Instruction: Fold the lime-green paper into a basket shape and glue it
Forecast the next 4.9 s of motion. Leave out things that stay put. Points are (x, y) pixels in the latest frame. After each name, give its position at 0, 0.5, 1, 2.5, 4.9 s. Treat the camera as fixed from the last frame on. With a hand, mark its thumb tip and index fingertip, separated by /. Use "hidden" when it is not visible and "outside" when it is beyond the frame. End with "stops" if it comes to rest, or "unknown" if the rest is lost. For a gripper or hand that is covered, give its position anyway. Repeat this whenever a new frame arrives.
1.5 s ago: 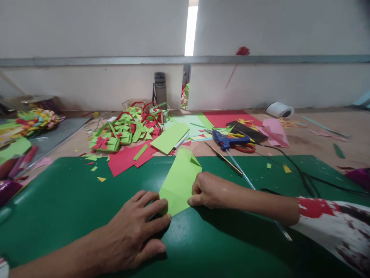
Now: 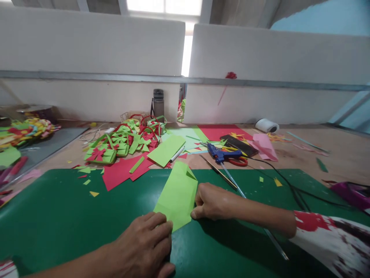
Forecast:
lime-green creased paper sheet: (176, 196) (182, 193) (183, 192) (190, 207) (180, 182)
left hand: (175, 262)/(173, 251) (194, 238)/(192, 218) (198, 259)/(186, 229) (178, 187)/(170, 160) (173, 155)/(176, 158)
right hand: (197, 216)/(207, 218) (199, 190)/(198, 196) (194, 234)/(188, 218) (201, 171)/(197, 162) (197, 195)/(197, 195)

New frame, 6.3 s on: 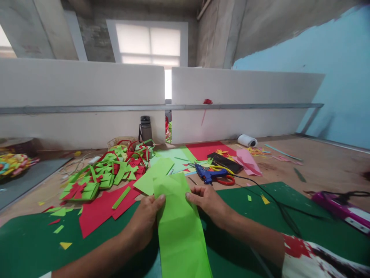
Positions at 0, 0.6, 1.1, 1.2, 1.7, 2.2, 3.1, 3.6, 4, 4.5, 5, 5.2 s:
lime-green creased paper sheet: (180, 228) (179, 229) (162, 196) (162, 197) (167, 187) (170, 192) (178, 238) (182, 241) (180, 240) (164, 242) (177, 244) (176, 238)
left hand: (172, 196)/(175, 200) (176, 203)/(179, 209) (150, 175)/(152, 176) (149, 176)/(151, 176) (158, 180)/(161, 186) (162, 183)/(157, 191) (186, 212)/(169, 219) (191, 221)/(174, 222) (180, 212)/(159, 216) (168, 212)/(152, 220) (178, 212)/(162, 221) (160, 207)/(144, 218)
right hand: (183, 196)/(186, 201) (186, 183)/(185, 190) (180, 220)/(182, 227) (181, 218)/(186, 227) (184, 203)/(193, 215) (194, 179)/(194, 173) (174, 198)/(178, 195) (173, 197)/(176, 178) unknown

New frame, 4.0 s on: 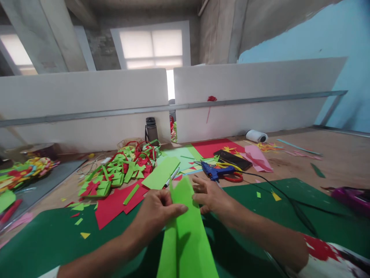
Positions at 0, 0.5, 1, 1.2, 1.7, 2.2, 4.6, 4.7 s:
lime-green creased paper sheet: (186, 232) (171, 234) (183, 235) (181, 231) (177, 222) (177, 212) (177, 234) (174, 231)
left hand: (185, 206)/(165, 210) (174, 207)/(159, 213) (183, 207)/(168, 215) (166, 202)/(151, 212) (150, 214)/(133, 228) (135, 192)/(137, 201) (152, 200)/(151, 200) (151, 198)/(149, 198)

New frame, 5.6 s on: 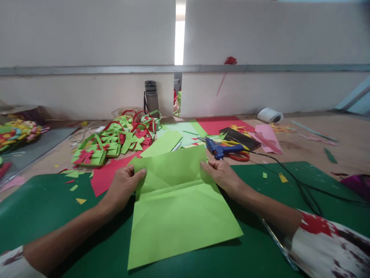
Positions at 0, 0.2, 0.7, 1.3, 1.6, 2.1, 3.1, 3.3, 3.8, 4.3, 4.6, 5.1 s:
lime-green creased paper sheet: (176, 204) (176, 204) (179, 202) (178, 203) (178, 205) (180, 212) (177, 218) (174, 217) (172, 216) (174, 219) stops

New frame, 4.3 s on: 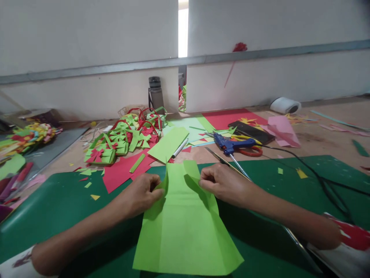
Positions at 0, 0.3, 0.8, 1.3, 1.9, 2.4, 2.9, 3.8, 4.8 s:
lime-green creased paper sheet: (184, 216) (184, 217) (184, 216) (188, 217) (191, 215) (186, 214) (189, 209) (187, 214) (195, 213)
blue hot glue gun: (228, 144) (228, 144) (228, 144) (228, 144) (228, 144) (228, 144) (225, 143) (245, 126) (219, 165)
left hand: (163, 191)/(154, 193) (166, 193)/(157, 195) (174, 188)/(171, 187) (173, 185)/(170, 187) (170, 186)/(170, 189) (165, 190)/(162, 191) (170, 185)/(169, 186) (167, 178)/(152, 183) (194, 253)/(188, 217)
right hand: (204, 183)/(210, 189) (204, 183)/(208, 189) (198, 188)/(202, 192) (199, 187)/(202, 190) (200, 184)/(202, 187) (210, 183)/(214, 187) (231, 151)/(229, 157) (236, 135)/(239, 139) (213, 185)/(209, 179)

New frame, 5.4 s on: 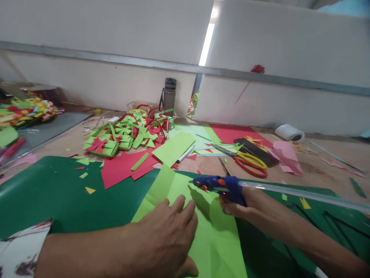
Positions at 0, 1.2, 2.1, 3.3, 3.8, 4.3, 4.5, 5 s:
lime-green creased paper sheet: (199, 228) (200, 228) (201, 227) (185, 227) (184, 224) (185, 225) stops
blue hot glue gun: (221, 186) (220, 186) (221, 189) (236, 186) (232, 183) stops
left hand: (199, 277)/(193, 227) (200, 274)/(198, 220) (198, 273)/(197, 219) unknown
right hand: (221, 207)/(224, 207) (220, 204)/(226, 205) (220, 207)/(223, 206) (220, 181)/(210, 185) (215, 182)/(207, 186) (217, 182)/(206, 187) (217, 183)/(205, 186) (215, 183)/(204, 185)

